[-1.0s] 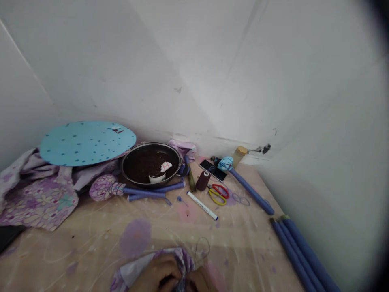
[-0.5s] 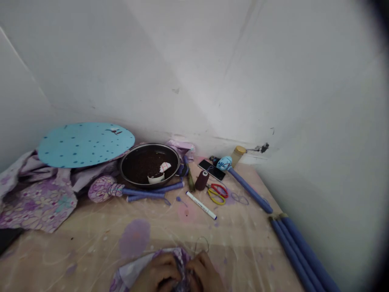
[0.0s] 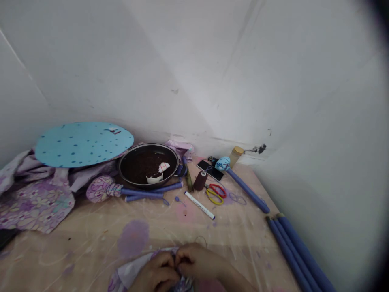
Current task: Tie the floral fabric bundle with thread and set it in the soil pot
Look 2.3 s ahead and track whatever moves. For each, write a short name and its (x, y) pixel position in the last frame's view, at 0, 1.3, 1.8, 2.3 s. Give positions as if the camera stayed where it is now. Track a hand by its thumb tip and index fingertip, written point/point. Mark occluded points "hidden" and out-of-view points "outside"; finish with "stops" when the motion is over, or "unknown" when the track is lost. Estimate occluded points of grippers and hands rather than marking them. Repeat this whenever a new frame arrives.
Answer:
left hand: (175, 279)/(178, 290) (175, 278)/(179, 288) (167, 287)/(179, 288) (171, 278)/(179, 280)
right hand: (183, 272)/(176, 279) (215, 209)/(214, 218) (211, 238)/(206, 237) (176, 289)/(180, 287)

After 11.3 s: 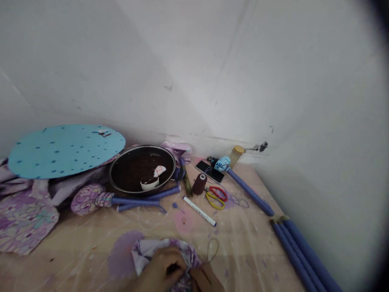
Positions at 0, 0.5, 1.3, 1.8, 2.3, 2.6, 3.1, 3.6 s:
gathered floral fabric bundle: (184, 261) (185, 262) (184, 260) (179, 256) (178, 256) (180, 260) (187, 263) (187, 264)
needle and thread: hidden hidden (213, 246) (212, 242) (211, 242) (211, 243) (209, 239) (207, 249)
left hand: (178, 271)/(186, 277) (183, 268)/(186, 277) (183, 269)/(185, 278) (186, 270)/(183, 276) (185, 273)/(181, 277) (184, 275)/(183, 283) (182, 273)/(184, 283) (181, 273)/(184, 283)

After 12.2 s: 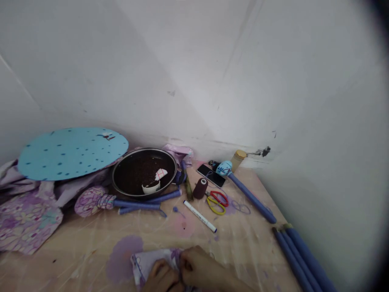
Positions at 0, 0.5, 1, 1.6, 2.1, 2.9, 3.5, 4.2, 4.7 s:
gathered floral fabric bundle: (174, 263) (179, 267) (184, 271) (183, 268) (180, 273) (183, 281) stops
needle and thread: (210, 255) (202, 251) (219, 246) (204, 252) (204, 251) (204, 252) (204, 252) (205, 250) (205, 249)
right hand: (187, 274)/(185, 275) (210, 225)/(211, 228) (246, 218)/(244, 218) outside outside/(181, 287) outside/(183, 286) outside/(183, 287) (197, 283)/(193, 276) (192, 276)/(188, 282)

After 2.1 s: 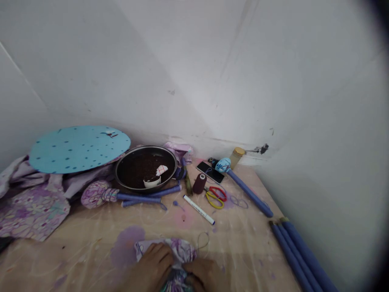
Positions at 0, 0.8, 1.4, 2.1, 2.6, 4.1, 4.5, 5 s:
gathered floral fabric bundle: (179, 261) (182, 267) stops
left hand: (167, 263)/(173, 267) (179, 264)/(184, 272) (176, 267)/(181, 272) (178, 269)/(184, 272) (177, 268)/(184, 270) (174, 268)/(180, 273) (174, 268)/(180, 272) (178, 269)/(183, 273)
right hand: (188, 282)/(180, 274) (185, 280)/(182, 273) (184, 280)/(183, 273) (195, 270)/(192, 263) (191, 263)/(187, 268) (190, 274)/(187, 275) (189, 273)/(188, 278) (190, 272)/(186, 269)

